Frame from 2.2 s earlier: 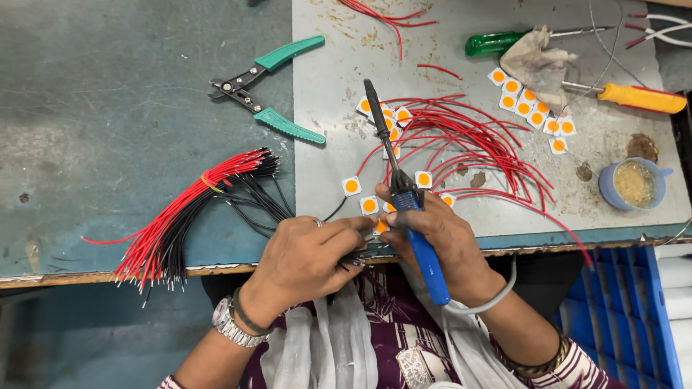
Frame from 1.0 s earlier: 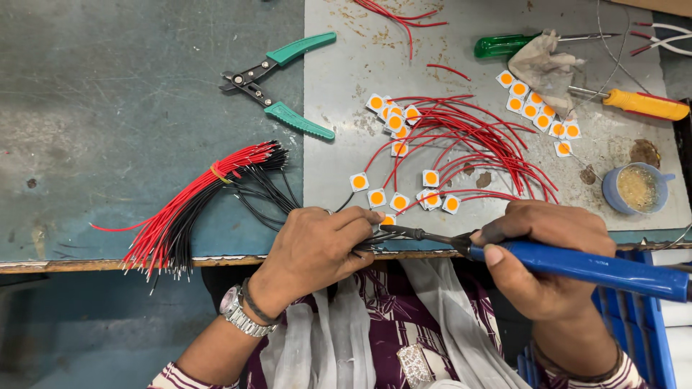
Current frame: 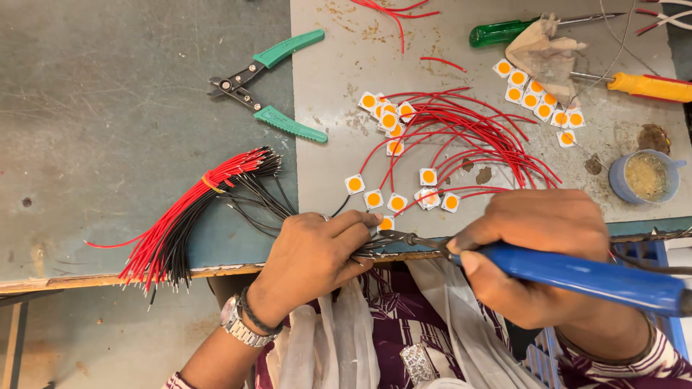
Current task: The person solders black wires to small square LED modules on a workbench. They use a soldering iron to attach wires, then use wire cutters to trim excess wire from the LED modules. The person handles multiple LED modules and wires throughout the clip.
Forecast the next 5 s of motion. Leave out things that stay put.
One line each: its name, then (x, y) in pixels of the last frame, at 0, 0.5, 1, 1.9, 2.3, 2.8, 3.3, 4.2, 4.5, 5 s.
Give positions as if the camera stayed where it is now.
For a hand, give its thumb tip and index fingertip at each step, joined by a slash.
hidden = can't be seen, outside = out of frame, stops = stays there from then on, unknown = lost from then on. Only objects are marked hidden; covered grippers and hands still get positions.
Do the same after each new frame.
blue soldering iron: (519, 263) (528, 245) (431, 186) (399, 183) (400, 182) (423, 178) (472, 190) (504, 156) (566, 84) (531, 140)
small bunch of black wires: (276, 209) (275, 209) (254, 203) (255, 200) (271, 206) (272, 208) (274, 205) (276, 197) (272, 189) (270, 190)
square LED module with red wire: (355, 184) (355, 184) (350, 170) (360, 157) (364, 171) stops
square LED module with red wire: (373, 200) (373, 200) (354, 185) stops
square LED module with red wire: (386, 224) (386, 224) (371, 198) stops
square LED module with red wire: (397, 203) (397, 203) (396, 205) (382, 209) (384, 212) stops
square LED module with red wire: (451, 202) (451, 202) hidden hidden hidden (409, 205) (414, 214) (447, 179) (457, 97) (409, 132)
left hand: (366, 263)/(357, 243) (368, 264)/(360, 242) (341, 214)/(331, 194) (335, 217)/(343, 200) (360, 237)/(358, 230) (354, 244)/(357, 235) (362, 247)/(359, 231) (373, 232)/(371, 211) (371, 225)/(370, 202) (365, 224)/(371, 199)
right hand: (469, 252)/(473, 247) (500, 235)/(500, 226) (417, 217)/(418, 197) (387, 220)/(384, 195) (386, 224)/(386, 193) (419, 217)/(409, 188) (443, 213)/(458, 198) (492, 186)/(491, 178) (523, 76)/(540, 55) (495, 150)/(508, 123)

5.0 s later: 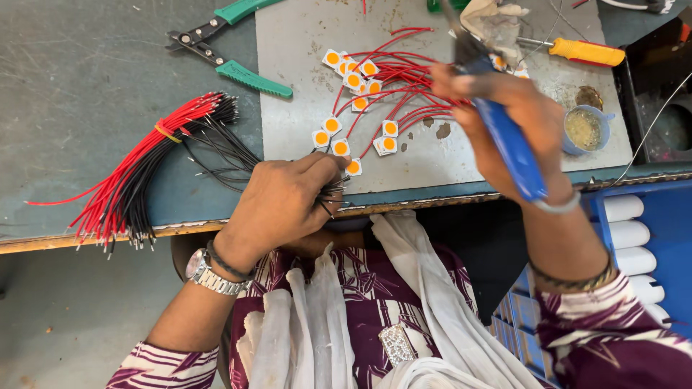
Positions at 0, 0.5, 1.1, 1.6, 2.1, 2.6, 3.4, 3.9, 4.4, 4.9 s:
blue soldering iron: (484, 92) (542, 170) (499, 180) (484, 172) (512, 155) (510, 163) (480, 172) (506, 167) (506, 170) (478, 183)
small bunch of black wires: (238, 159) (242, 166) (242, 167) (239, 165) (237, 161) (239, 164) (237, 167) (235, 165) (241, 173) (241, 174)
left hand: (336, 194)/(341, 168) (338, 200)/(339, 177) (344, 203)/(338, 180) (343, 202)/(338, 180) (340, 195)/(336, 174) (339, 197)/(337, 177) (341, 205)/(336, 183) (339, 207)/(333, 185) (340, 210)/(332, 190) (341, 213)/(337, 185)
right hand: (453, 104)/(464, 75) (577, 180)/(583, 151) (465, 168)/(461, 164) (434, 165)/(438, 163) (453, 143)/(455, 143) (476, 151)/(470, 149) (434, 169)/(433, 165) (466, 159)/(460, 155) (476, 159)/(469, 158) (442, 179)/(438, 172)

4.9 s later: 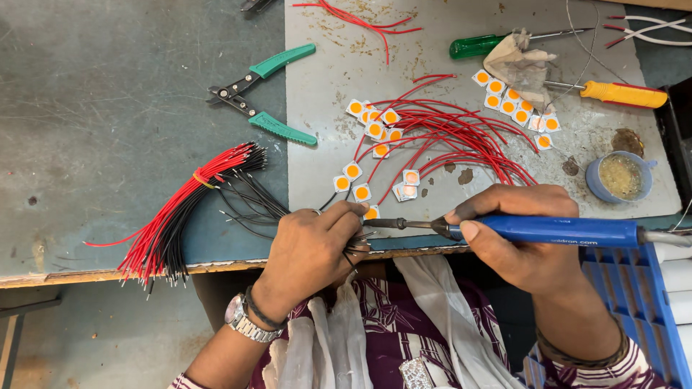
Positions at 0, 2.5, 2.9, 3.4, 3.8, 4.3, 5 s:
small bunch of black wires: (267, 207) (242, 203) (249, 204) (252, 206) (236, 205) (225, 200) (225, 202)
left hand: (362, 247)/(358, 219) (329, 225)/(319, 225) (343, 228)/(334, 225) (340, 238)/(331, 232) (315, 237)/(307, 234) (300, 233)/(296, 229) (308, 227)/(301, 224)

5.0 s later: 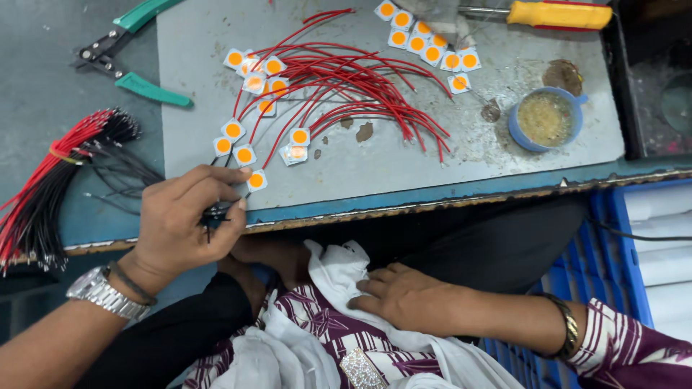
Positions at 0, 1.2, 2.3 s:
small bunch of black wires: (132, 180) (136, 177) (117, 189)
square LED module with red wire: (232, 131) (232, 131) (217, 105)
square LED module with red wire: (223, 146) (223, 146) (213, 132)
square LED module with red wire: (244, 155) (244, 155) (228, 139)
square LED module with red wire: (256, 180) (244, 171) (238, 148)
left hand: (238, 202)/(228, 200) (246, 185)/(234, 186) (213, 181)/(213, 174)
right hand: (385, 312)/(353, 301) (368, 320)/(335, 311) (344, 253)/(360, 222)

